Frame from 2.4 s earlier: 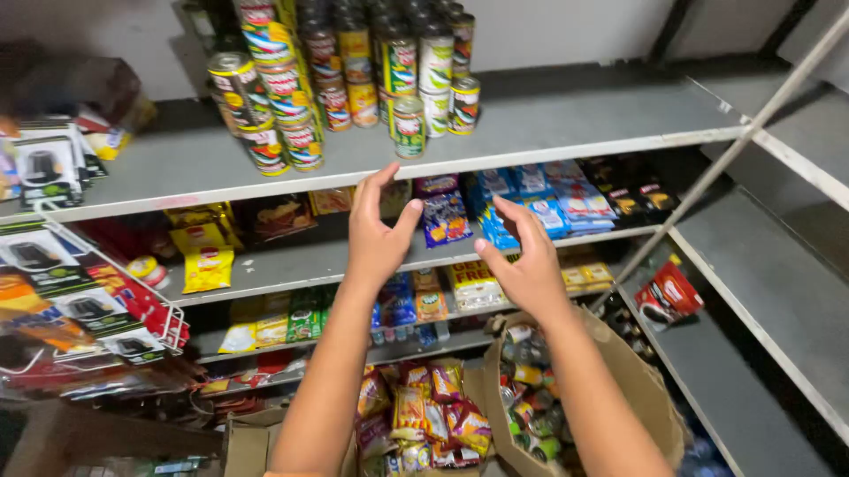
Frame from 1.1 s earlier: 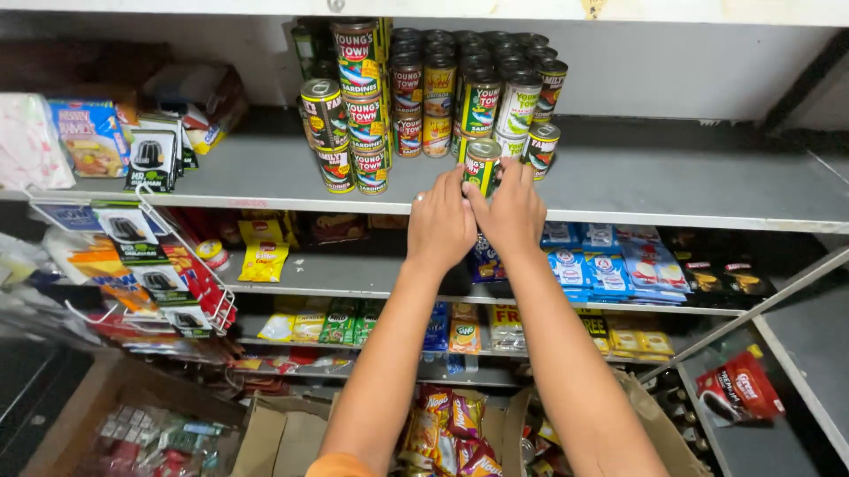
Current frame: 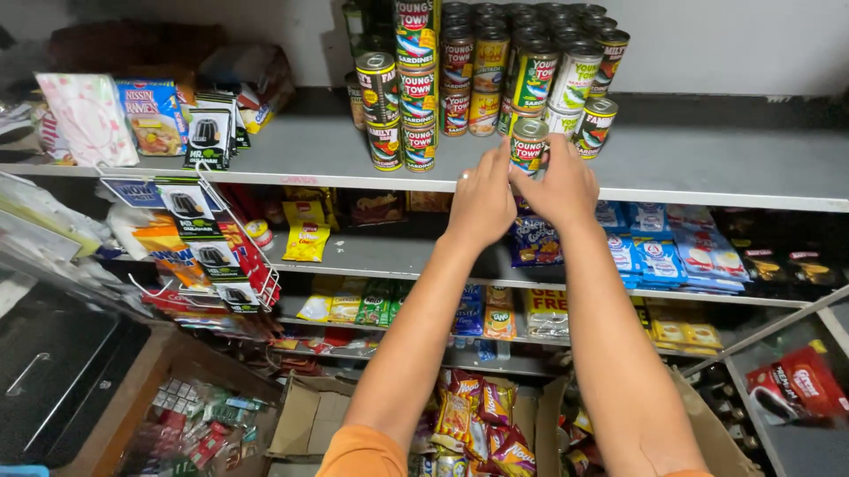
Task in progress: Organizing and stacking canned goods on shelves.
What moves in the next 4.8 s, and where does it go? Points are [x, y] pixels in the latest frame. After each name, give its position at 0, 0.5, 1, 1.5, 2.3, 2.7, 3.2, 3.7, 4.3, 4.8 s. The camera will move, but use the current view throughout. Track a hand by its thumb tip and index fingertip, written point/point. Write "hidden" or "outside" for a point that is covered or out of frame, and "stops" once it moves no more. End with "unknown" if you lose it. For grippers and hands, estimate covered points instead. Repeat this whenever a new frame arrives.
green Young's Town sardine can: [528, 146] [463, 135] [439, 141] [424, 143] [429, 152] [503, 155] [515, 144] [516, 154] [512, 150] [561, 73]
green Young's Town sardine can: [533, 80] [533, 80] [533, 80] [533, 80] [533, 80] [533, 80] [506, 85] [489, 99] [492, 99] [505, 93]
green Young's Town sardine can: [515, 121] [515, 121] [515, 121] [515, 121] [515, 121] [515, 121] [491, 128] [482, 155] [478, 153] [490, 147]
left hand: [501, 181]/[500, 137] [412, 186]/[411, 151] [383, 148]/[357, 107] [371, 140]/[346, 124] [365, 152]/[319, 113] [456, 206]/[448, 181] [510, 118]/[482, 105] [486, 131]/[473, 118] [488, 147]/[477, 107] [499, 131]/[491, 115]
right hand: [509, 171]/[544, 144] [449, 159]/[480, 142] [428, 175]/[458, 143] [404, 173]/[435, 138] [415, 178]/[446, 150] [487, 179]/[524, 147] [497, 173]/[537, 148] [498, 177]/[541, 150] [510, 177]/[531, 148] [544, 99]/[572, 64]

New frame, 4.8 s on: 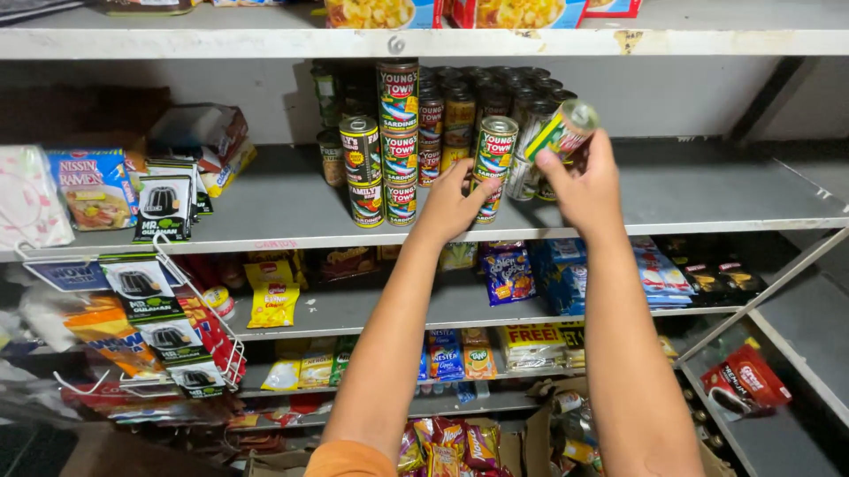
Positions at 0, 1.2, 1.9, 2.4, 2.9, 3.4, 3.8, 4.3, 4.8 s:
green Young's Town sardine can: [561, 133] [509, 89] [568, 114] outside outside outside outside outside outside
green Young's Town sardine can: [495, 147] [492, 151] [552, 174] outside outside outside outside outside outside
green Young's Town sardine can: [487, 196] [486, 196] [544, 218] outside outside outside outside outside outside
left hand: [497, 182]/[484, 167] [499, 196]/[483, 170] [548, 215]/[538, 182] [841, 278]/[840, 232] outside outside outside outside outside
right hand: [542, 153]/[563, 123] [503, 108]/[502, 105] [564, 147]/[557, 129] outside outside outside outside outside outside

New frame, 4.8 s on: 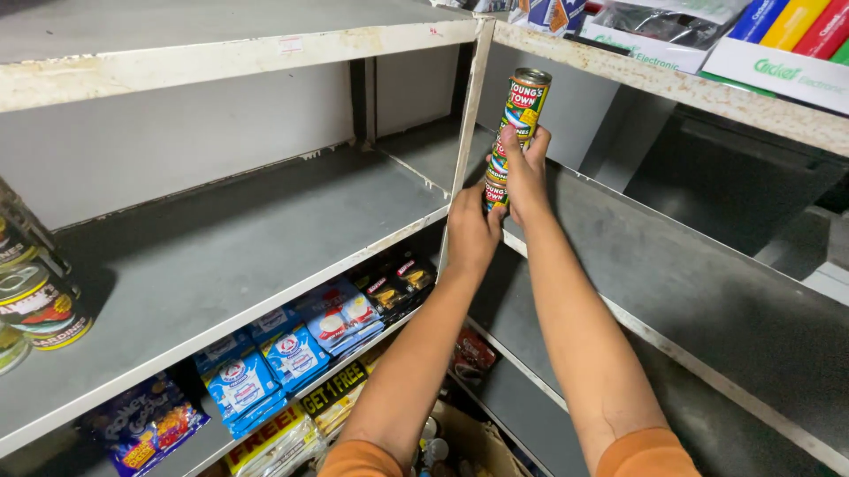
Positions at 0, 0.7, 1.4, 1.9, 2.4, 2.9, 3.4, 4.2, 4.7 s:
green Young's Town sardine can: [525, 102] [525, 103] [524, 102] [466, 140] hidden hidden hidden hidden hidden
green Young's Town sardine can: [504, 155] [504, 154] [503, 158] [464, 173] hidden hidden hidden hidden hidden
green Young's Town sardine can: [496, 195] [494, 194] [490, 201] [455, 210] hidden hidden hidden hidden hidden
left hand: [498, 210]/[483, 182] [496, 210]/[481, 183] [495, 217]/[477, 187] [353, 344]/[357, 302] outside outside outside outside outside
right hand: [508, 126]/[518, 125] [512, 133]/[518, 125] [511, 135]/[515, 123] [377, 219]/[411, 196] outside outside outside outside outside

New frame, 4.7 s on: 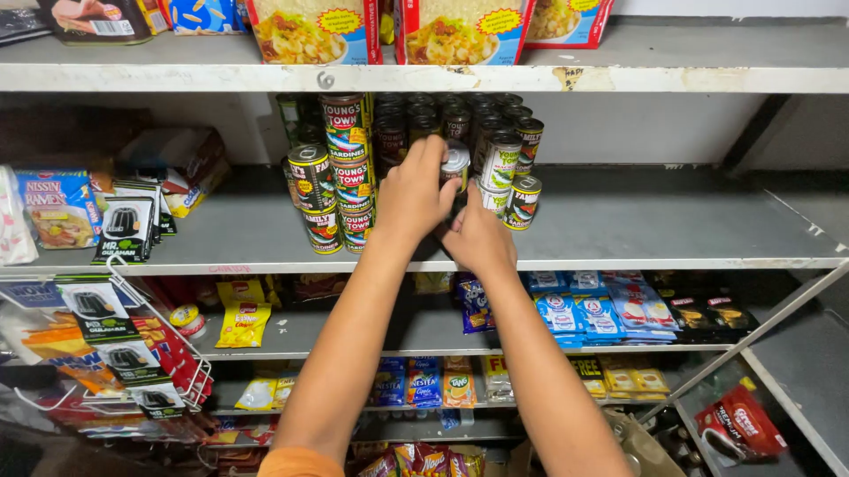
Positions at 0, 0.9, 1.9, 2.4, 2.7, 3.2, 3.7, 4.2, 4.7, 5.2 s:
green Young's Town sardine can: [454, 166] [424, 187] [434, 215] [438, 218] stops
green Young's Town sardine can: [459, 207] [456, 214] [466, 220] [470, 221] stops
left hand: [458, 183]/[443, 153] [441, 199]/[407, 163] [441, 238]/[421, 198] [444, 242]/[424, 204] [455, 245]/[425, 206] [478, 244]/[425, 200] [478, 245]/[422, 198] [476, 241]/[418, 194] [480, 242]/[431, 196] [478, 240]/[433, 196]
right hand: [443, 230]/[478, 179] [442, 213]/[465, 200] [463, 221]/[475, 196] [471, 217]/[477, 200] [475, 208]/[482, 195] [476, 146]/[476, 112] [466, 113]/[467, 98] [461, 131]/[451, 88] [483, 176]/[498, 140] [483, 181]/[489, 145]

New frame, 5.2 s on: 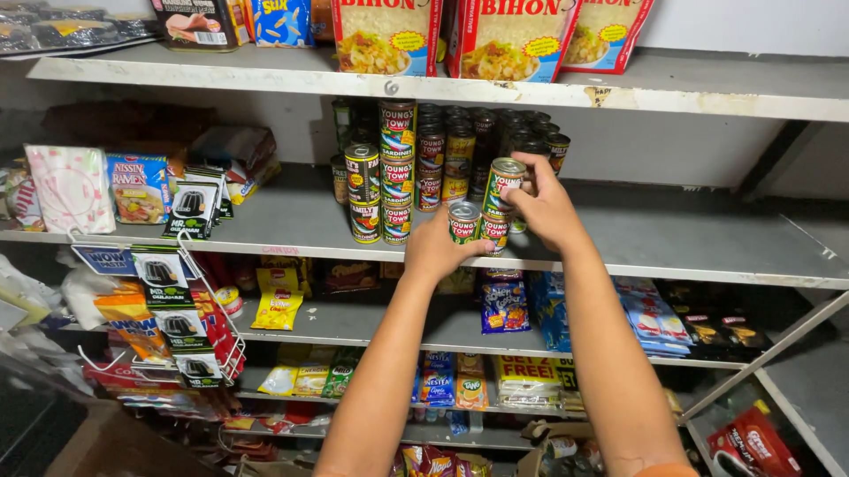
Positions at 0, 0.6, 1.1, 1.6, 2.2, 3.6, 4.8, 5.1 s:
green Young's Town sardine can: [463, 224] [459, 216] [499, 138] [508, 137] [512, 141] [508, 144] outside outside
green Young's Town sardine can: [494, 231] [489, 233] [489, 234] [490, 235] [493, 235] [493, 241] outside outside
green Young's Town sardine can: [503, 187] [498, 186] [496, 192] [498, 191] [500, 196] [501, 198] outside outside
left hand: [494, 248]/[454, 205] [469, 235]/[447, 203] [511, 150]/[483, 122] [518, 156]/[492, 140] [514, 173]/[502, 153] [514, 178]/[495, 155] outside outside
right hand: [502, 193]/[510, 162] [494, 211]/[488, 185] [491, 211]/[487, 183] [488, 212]/[483, 187] [521, 189]/[488, 182] [490, 209]/[492, 182] outside outside

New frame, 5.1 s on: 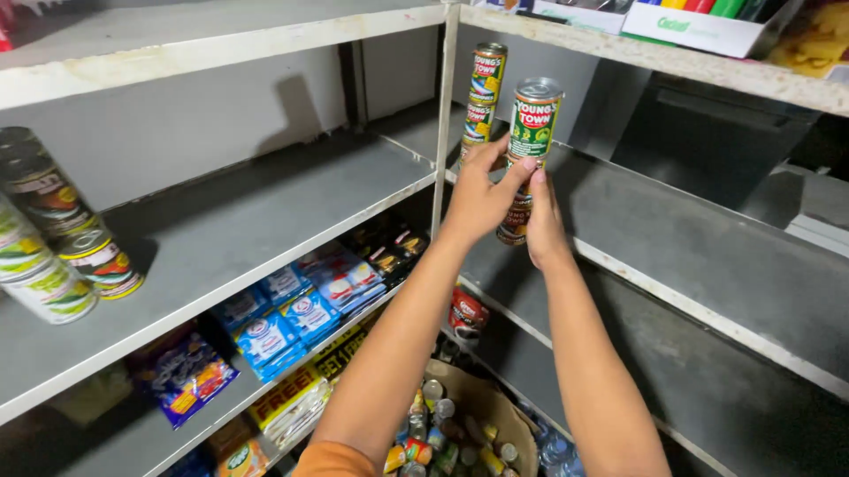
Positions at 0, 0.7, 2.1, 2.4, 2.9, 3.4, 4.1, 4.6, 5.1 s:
green Young's Town sardine can: [535, 121] [568, 90] [563, 92] [556, 91] [557, 93] stops
green Young's Town sardine can: [513, 224] [545, 187] [542, 180] [538, 170] [536, 174] [539, 173] [540, 171] [541, 173] [535, 182]
green Young's Town sardine can: [523, 180] [553, 146] [546, 146] stops
left hand: [531, 164]/[517, 134] [565, 124]/[552, 108] [564, 176]/[529, 148] [559, 162]/[528, 147] [559, 169]/[530, 148] [557, 166]/[531, 147] [560, 166]/[532, 144] [561, 168]/[531, 146] [477, 158]/[455, 140]
right hand: [542, 172]/[522, 158] [570, 131]/[542, 123] [585, 125]/[576, 114] [573, 105]/[570, 94] [546, 116]/[556, 102] [568, 109]/[554, 107] [571, 113]/[559, 103] [589, 118]/[562, 112] [535, 186]/[544, 163]

